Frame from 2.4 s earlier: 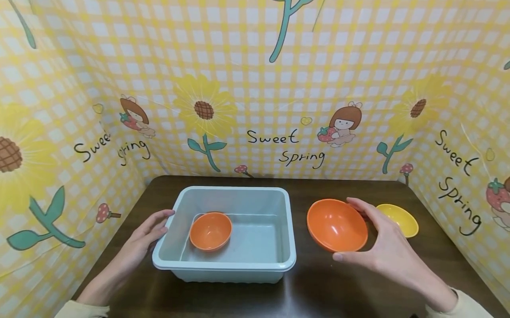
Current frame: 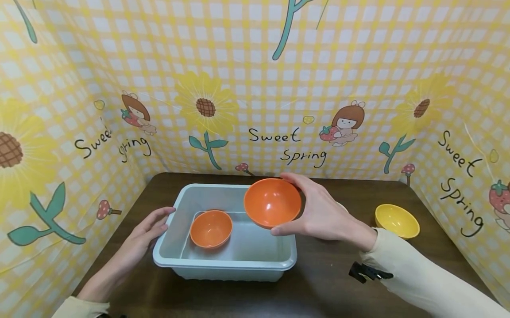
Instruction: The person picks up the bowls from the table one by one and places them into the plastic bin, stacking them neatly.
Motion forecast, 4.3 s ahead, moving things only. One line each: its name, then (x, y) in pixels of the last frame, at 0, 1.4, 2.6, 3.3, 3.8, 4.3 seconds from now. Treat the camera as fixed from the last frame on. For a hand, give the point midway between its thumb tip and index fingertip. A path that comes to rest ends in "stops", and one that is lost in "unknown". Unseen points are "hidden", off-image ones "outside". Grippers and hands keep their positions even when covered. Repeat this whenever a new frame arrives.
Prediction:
orange bowl: (273, 203) (240, 200) (215, 197) (208, 201) (205, 206) (206, 211)
right hand: (266, 200) (234, 196) (211, 194) (204, 197) (202, 201) (202, 205)

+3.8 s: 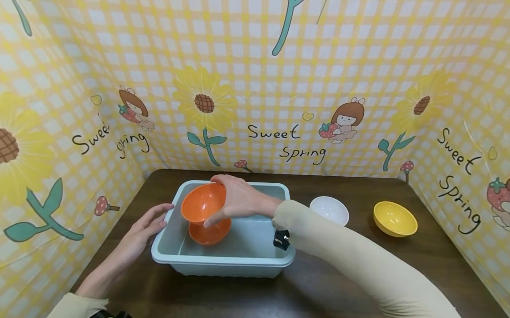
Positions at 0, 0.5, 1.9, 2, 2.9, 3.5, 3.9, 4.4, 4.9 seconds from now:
orange bowl: (204, 203) (204, 208) (208, 215) (208, 215) (207, 222) stops
right hand: (201, 198) (201, 202) (204, 211) (205, 212) (202, 221) (202, 221) (204, 224) stops

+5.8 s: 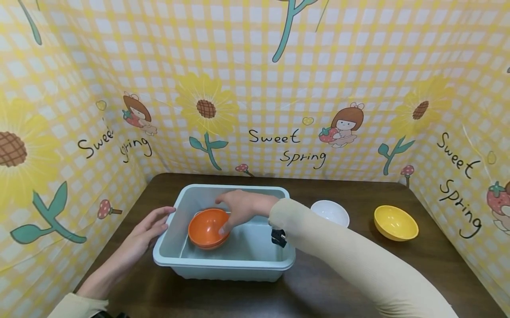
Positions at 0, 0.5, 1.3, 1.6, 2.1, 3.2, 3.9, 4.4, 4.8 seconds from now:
right hand: (209, 214) (212, 213) (220, 215) (226, 215) (233, 218) (259, 224) (275, 223) (289, 224) (296, 224)

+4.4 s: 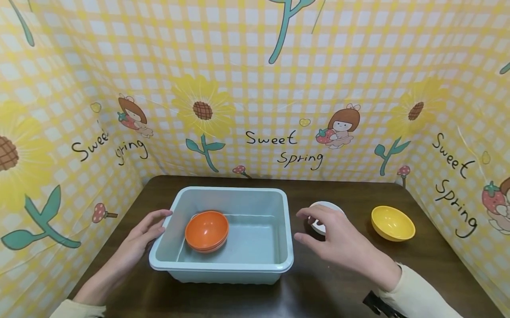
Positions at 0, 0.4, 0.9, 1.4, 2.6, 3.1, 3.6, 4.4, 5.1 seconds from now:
right hand: (287, 226) (293, 226) (307, 222) (319, 219) (320, 218) (320, 217) (321, 218) stops

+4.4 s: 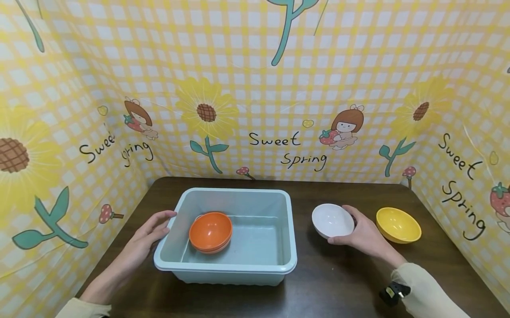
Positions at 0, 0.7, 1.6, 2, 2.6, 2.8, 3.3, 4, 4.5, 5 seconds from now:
white bowl: (333, 222) (335, 224) (336, 224) (335, 223) (332, 221) (331, 221) (328, 220) (314, 216) (300, 211) (287, 207)
right hand: (325, 220) (326, 222) (328, 222) (327, 220) (325, 219) (324, 219) (321, 218) (308, 215) (295, 211) (281, 206)

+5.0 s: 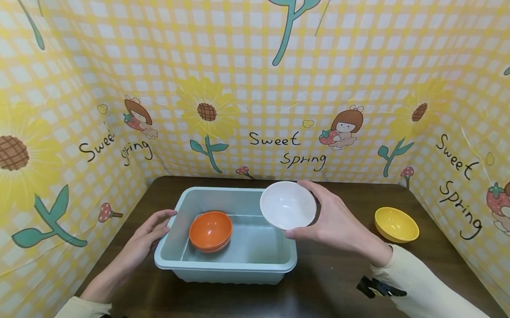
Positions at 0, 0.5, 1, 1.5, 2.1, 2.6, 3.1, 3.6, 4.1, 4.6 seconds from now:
white bowl: (288, 206) (276, 203) (270, 199) (258, 200) (241, 200) (229, 202) (222, 201) (215, 203) (212, 210) (211, 216)
right hand: (282, 205) (270, 203) (263, 200) (251, 201) (236, 200) (225, 201) (219, 199) (213, 201) (210, 208) (208, 216)

